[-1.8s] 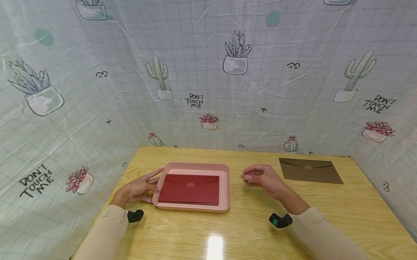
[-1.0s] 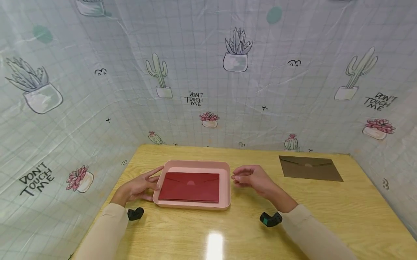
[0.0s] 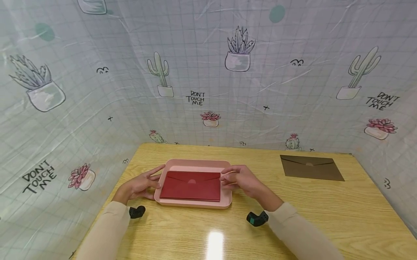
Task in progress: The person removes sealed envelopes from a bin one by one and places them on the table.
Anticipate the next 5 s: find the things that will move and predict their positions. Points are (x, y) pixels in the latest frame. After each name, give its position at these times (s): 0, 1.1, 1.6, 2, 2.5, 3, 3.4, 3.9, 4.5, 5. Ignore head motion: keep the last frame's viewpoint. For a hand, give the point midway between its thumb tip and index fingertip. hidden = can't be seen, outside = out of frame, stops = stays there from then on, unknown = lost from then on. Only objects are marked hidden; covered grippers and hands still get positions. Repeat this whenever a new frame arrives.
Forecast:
red envelope: (191, 185) (191, 185) (191, 185) (190, 183) (191, 182) (189, 181) (192, 180) (195, 178) (199, 173) (204, 169)
right hand: (222, 176) (216, 171) (216, 169) (217, 170) (218, 171) (211, 172) (215, 172) (219, 170) (224, 166) (228, 162)

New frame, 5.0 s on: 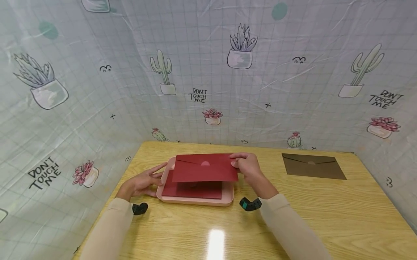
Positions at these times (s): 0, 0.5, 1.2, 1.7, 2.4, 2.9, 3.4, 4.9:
red envelope: (205, 168) (212, 164) (220, 161) (227, 159) (237, 157) (245, 156) (253, 155) (263, 159)
right hand: (230, 160) (236, 157) (245, 154) (251, 152) (261, 150) (269, 149) (276, 149) (286, 153)

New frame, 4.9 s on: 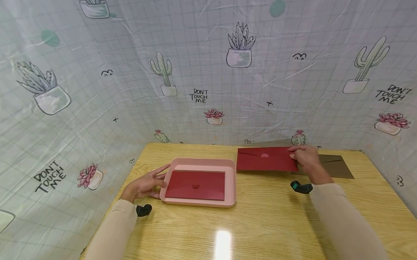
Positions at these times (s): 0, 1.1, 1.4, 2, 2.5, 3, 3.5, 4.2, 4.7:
red envelope: (266, 159) (262, 161) (262, 161) (261, 161) (260, 161) (260, 162) stops
right hand: (289, 152) (284, 154) (283, 154) (283, 155) (282, 155) (281, 156) stops

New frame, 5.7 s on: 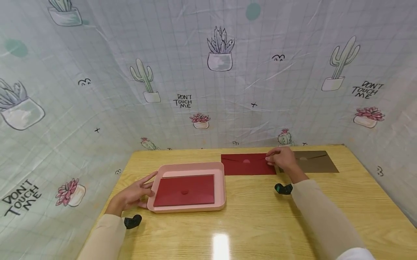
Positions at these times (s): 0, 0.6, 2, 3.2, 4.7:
right hand: (266, 157) (256, 161) (223, 173) (209, 176) (208, 175)

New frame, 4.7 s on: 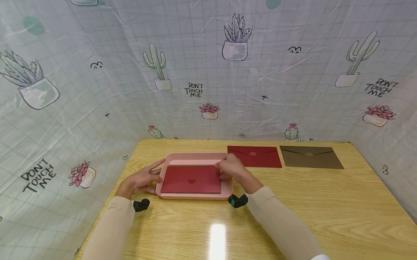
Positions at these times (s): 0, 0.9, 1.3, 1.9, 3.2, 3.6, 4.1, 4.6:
red envelope: (192, 179) (190, 177) (190, 176) (193, 173) (209, 170) (217, 168) (224, 167) (232, 165)
right hand: (216, 166) (215, 170) (212, 169) (217, 165) (234, 159) (242, 158) (249, 157) (256, 155)

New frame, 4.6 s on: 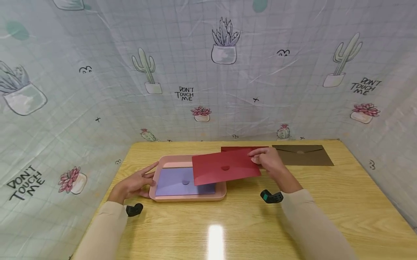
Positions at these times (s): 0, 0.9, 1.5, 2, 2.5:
red envelope: (225, 167) (239, 166) (248, 166) (257, 166) (263, 167)
right hand: (249, 156) (261, 157) (271, 158) (281, 159) (286, 161)

